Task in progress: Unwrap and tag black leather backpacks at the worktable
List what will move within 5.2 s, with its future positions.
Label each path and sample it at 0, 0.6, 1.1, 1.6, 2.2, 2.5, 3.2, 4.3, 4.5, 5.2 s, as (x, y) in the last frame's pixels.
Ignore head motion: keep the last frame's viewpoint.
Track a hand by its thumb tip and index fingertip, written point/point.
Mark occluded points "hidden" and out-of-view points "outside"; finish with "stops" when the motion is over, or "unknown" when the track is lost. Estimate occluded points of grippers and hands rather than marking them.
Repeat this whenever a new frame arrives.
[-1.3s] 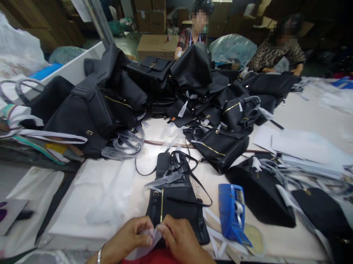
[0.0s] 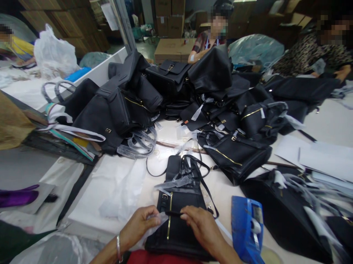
black leather backpack with gold zipper: (181, 209) (181, 210) (183, 207) (182, 203) (182, 206) (183, 207) (184, 201) stops
clear plastic strap sleeve: (154, 224) (154, 227) (161, 225) (165, 220) (171, 209) (177, 198) (184, 179) (155, 240) (163, 262) outside
left hand: (162, 220)/(158, 223) (161, 223)/(158, 224) (165, 228)/(164, 228) (167, 218)/(165, 220) (176, 204)/(175, 208) (180, 194)/(179, 198) (184, 179)/(185, 180) (151, 243)/(159, 247) outside unknown
right hand: (186, 216)/(181, 218) (186, 219)/(182, 222) (175, 228)/(171, 219) (182, 214)/(180, 217) (183, 206)/(181, 204) (189, 194)/(188, 195) (195, 180)/(189, 176) (155, 247)/(154, 232) outside unknown

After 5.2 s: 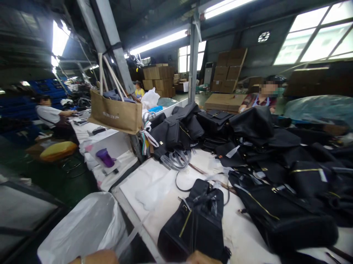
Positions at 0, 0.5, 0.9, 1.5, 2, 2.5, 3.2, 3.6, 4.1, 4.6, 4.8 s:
black leather backpack with gold zipper: (196, 224) (196, 224) (196, 224) (200, 224) (199, 222) (199, 227) (200, 228) (201, 228) (197, 233) stops
clear plastic strap sleeve: (161, 245) (142, 262) (149, 253) (120, 237) (137, 231) (137, 220) (155, 217) (159, 217) (165, 216) (169, 207) (174, 202)

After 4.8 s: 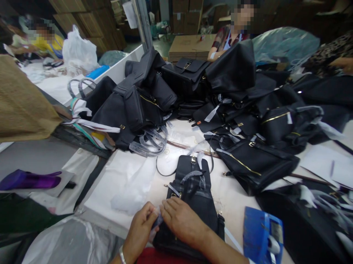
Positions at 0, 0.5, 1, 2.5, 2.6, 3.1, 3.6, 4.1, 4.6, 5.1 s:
black leather backpack with gold zipper: (191, 209) (194, 202) (195, 208) (199, 202) (199, 201) (198, 202) (199, 201) stops
clear plastic strap sleeve: (158, 219) (168, 207) (174, 197) (189, 183) (190, 182) (188, 183) (194, 183) (189, 185) stops
left hand: (159, 210)/(155, 219) (167, 199)/(163, 209) (173, 192)/(170, 199) (187, 180)/(186, 184) (188, 180)/(186, 184) (185, 179)/(185, 183) (190, 180)/(190, 182) (185, 181)/(185, 184) stops
right hand: (167, 217)/(160, 207) (175, 206)/(175, 204) (180, 198)/(180, 197) (195, 182)/(191, 177) (197, 182)/(194, 178) (197, 184)/(195, 180) (201, 184)/(197, 181) (195, 178)/(191, 180) (193, 179)/(190, 180) (201, 179)/(198, 179)

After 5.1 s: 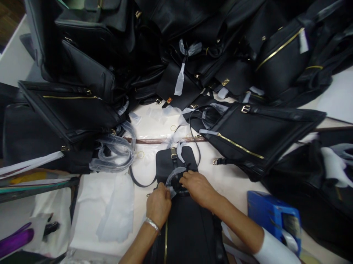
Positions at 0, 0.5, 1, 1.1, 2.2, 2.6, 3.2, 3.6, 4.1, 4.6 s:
black leather backpack with gold zipper: (185, 220) (186, 221) (186, 224) (186, 225) (181, 225) (181, 224) (179, 221) (178, 222) (178, 222) (181, 222)
clear plastic strap sleeve: (171, 192) (176, 191) (153, 221) (152, 221) (177, 192) (177, 191) (169, 202) (169, 204) (164, 208) (167, 206)
left hand: (166, 190)/(165, 193) (170, 189)/(170, 189) (178, 186)/(175, 186) (178, 186)/(175, 186) (176, 195)/(173, 195) (177, 195)/(173, 195) (169, 193)/(169, 198) (168, 199)/(167, 205) (168, 198)/(166, 201) unknown
right hand: (184, 184)/(181, 186) (185, 187)/(182, 187) (185, 186)/(181, 180) (185, 187)/(180, 182) (184, 188)/(185, 191) (184, 187)/(184, 189) (190, 183)/(191, 186) (188, 182)/(186, 181) (170, 185)/(171, 187) (172, 182)/(170, 181)

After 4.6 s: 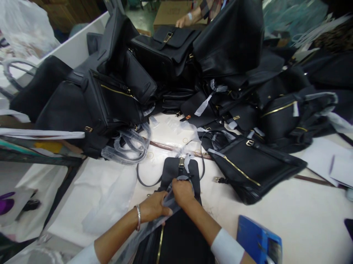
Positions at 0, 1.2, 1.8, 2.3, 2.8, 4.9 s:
black leather backpack with gold zipper: (181, 226) (170, 261) (175, 256) (190, 234) (205, 213) outside
clear plastic strap sleeve: (165, 209) (176, 216) (180, 144) stops
right hand: (178, 187)/(175, 186) (175, 212)/(176, 208) (197, 225)/(195, 222) outside (285, 201)/(293, 189) unknown

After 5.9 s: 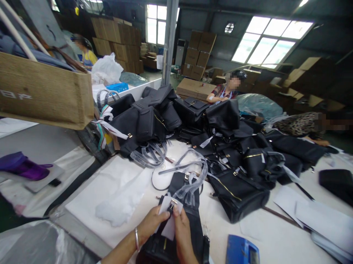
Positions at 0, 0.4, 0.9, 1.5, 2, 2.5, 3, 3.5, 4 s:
small white tissue paper: (170, 216) (171, 216) (170, 218) (168, 214) (167, 214) (171, 215) (172, 209) (173, 212) (176, 212)
left hand: (171, 213)/(176, 208) (171, 212)/(175, 205) (171, 214)/(176, 208) (168, 209)/(172, 205) (170, 210)/(173, 211) (174, 213)/(178, 215) (175, 212)/(177, 210) (174, 212)/(177, 213) (174, 216)/(178, 216)
right hand: (176, 208)/(172, 202) (173, 212)/(172, 203) (175, 204)/(172, 210) (176, 212)/(172, 210) (177, 208)/(175, 213) (178, 206)/(177, 213) (179, 209)/(176, 207) (179, 209)/(180, 216) (180, 208)/(180, 218)

